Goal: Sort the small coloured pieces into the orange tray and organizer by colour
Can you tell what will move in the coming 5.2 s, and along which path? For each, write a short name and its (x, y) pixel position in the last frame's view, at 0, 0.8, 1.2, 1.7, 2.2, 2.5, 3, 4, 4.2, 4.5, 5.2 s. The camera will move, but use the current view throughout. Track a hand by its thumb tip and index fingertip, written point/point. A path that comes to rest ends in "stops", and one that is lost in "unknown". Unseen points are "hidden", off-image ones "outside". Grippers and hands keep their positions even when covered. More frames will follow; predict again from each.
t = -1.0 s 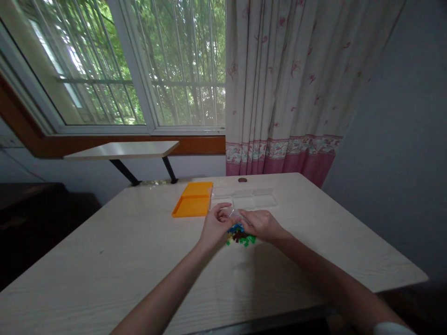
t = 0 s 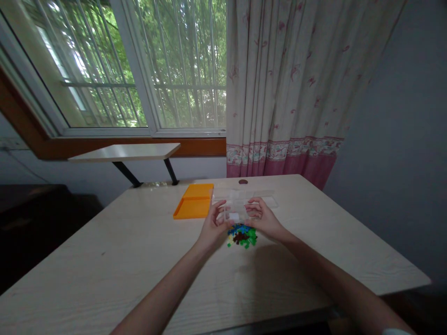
small clear plastic box: (239, 208) (288, 195) (285, 196) stops
left hand: (234, 221)/(225, 203) (206, 215)/(209, 210) (210, 213)/(213, 211) (212, 213)/(213, 212) (213, 212)/(214, 212) (213, 212)/(214, 213) (214, 213)/(215, 213) (232, 251)/(232, 222) stops
right hand: (244, 225)/(249, 205) (295, 202)/(295, 200) (292, 204)/(290, 200) (283, 207)/(278, 201) (280, 208)/(278, 207) (279, 207)/(278, 207) (280, 208)/(278, 207) (246, 252)/(239, 216) (241, 249)/(234, 219) (236, 251)/(230, 222) (246, 252)/(248, 243)

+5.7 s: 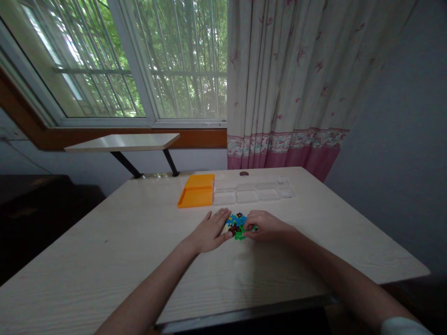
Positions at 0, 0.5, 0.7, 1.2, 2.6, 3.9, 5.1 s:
left hand: (231, 234)/(232, 213) (240, 210)/(243, 209) (239, 212)/(241, 216) (241, 215)/(241, 218) (239, 213)/(239, 208) stops
right hand: (247, 234)/(247, 233) (249, 212)/(247, 217) (246, 214)/(245, 218) (244, 215)/(244, 217) (248, 211)/(246, 208) stops

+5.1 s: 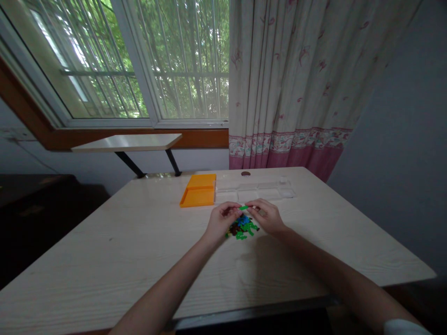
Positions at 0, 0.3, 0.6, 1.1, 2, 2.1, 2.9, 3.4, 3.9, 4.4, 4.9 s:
small green piece: (243, 207) (242, 209) (209, 190) (201, 201) stops
small green piece: hidden hidden hidden hidden hidden hidden (242, 218) (242, 213) stops
left hand: (242, 213)/(241, 208) (240, 212)/(239, 209) (208, 194)/(208, 193) (198, 195)/(197, 194) (238, 222)/(238, 225) (238, 222)/(238, 225) (239, 222)/(243, 219) (238, 216)/(240, 214) (238, 214)/(239, 212) stops
right hand: (249, 210)/(245, 207) (249, 212)/(245, 207) (253, 213)/(248, 213) (254, 218)/(248, 219) (251, 227)/(248, 228) (251, 225)/(247, 226) (246, 219)/(245, 219) (246, 214)/(242, 210) stops

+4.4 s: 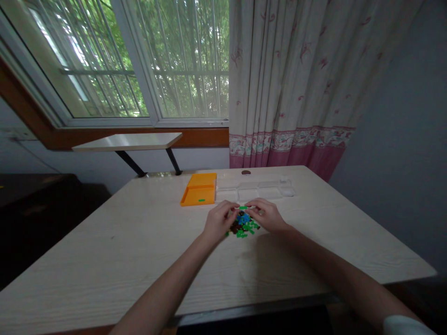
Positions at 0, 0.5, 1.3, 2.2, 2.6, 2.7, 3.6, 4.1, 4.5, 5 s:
small green piece: (242, 207) (243, 208) (243, 208) (207, 192) (193, 198) stops
left hand: (238, 211)/(239, 208) (238, 211)/(240, 208) (240, 212)/(241, 208) (205, 196)/(204, 195) (195, 195)/(191, 196) (196, 194)/(193, 195) (234, 216)/(237, 218) (235, 217)/(237, 219) (241, 220)/(243, 217) (240, 216)/(241, 212)
right hand: (248, 211)/(246, 208) (248, 212)/(245, 208) (248, 211)/(245, 207) (246, 220)/(244, 217) (247, 222)/(244, 219) (247, 222)/(244, 219) (249, 221)/(244, 217) (247, 220)/(245, 219) (244, 216)/(244, 215) (244, 213)/(245, 214)

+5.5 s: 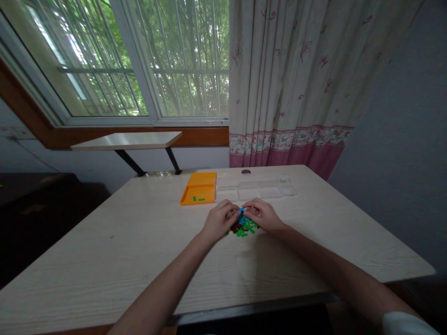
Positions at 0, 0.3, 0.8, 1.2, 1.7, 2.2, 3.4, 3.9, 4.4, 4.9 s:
small blue piece: (242, 209) (242, 210) (242, 210) (242, 210) (226, 189) (230, 196) stops
left hand: (238, 213)/(240, 210) (239, 213)/(241, 211) (239, 212)/(241, 211) (238, 212)/(240, 210) (223, 191)/(222, 191) (231, 204)/(232, 205) (239, 218)/(238, 219) (238, 219)/(239, 220) (238, 219)/(239, 220) (239, 218)/(241, 217)
right hand: (245, 213)/(243, 208) (245, 213)/(244, 210) (245, 213)/(245, 210) (246, 213)/(245, 209) (251, 208)/(249, 207) (258, 215)/(250, 216) (255, 221)/(252, 220) (255, 220)/(248, 219) (252, 222)/(248, 221) (250, 222)/(249, 221)

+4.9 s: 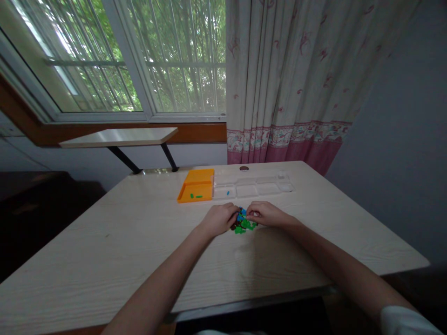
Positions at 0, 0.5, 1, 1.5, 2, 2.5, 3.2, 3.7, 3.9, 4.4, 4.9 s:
small brown piece: hidden (242, 212) (243, 211) (243, 211) (256, 194) stops
small brown piece: hidden hidden hidden hidden (257, 224) (257, 224) (257, 224) (256, 224) (256, 222) (249, 208) (244, 209)
left hand: (237, 215)/(239, 214) (243, 217)/(242, 214) (241, 214)/(242, 212) (242, 215)/(242, 213) (228, 206)/(224, 210) (230, 209)/(226, 213) (229, 209)/(225, 213) (230, 209)/(225, 213) (230, 209)/(225, 213) (238, 212)/(240, 211) (241, 213)/(242, 212)
right hand: (249, 218)/(247, 217) (244, 213)/(245, 214) (246, 213)/(244, 212) (247, 213)/(245, 211) (260, 197)/(257, 196) (259, 197)/(257, 197) (258, 193)/(255, 192) (261, 226)/(256, 223) (259, 222)/(256, 222) (250, 209)/(249, 213) (244, 208)/(245, 212)

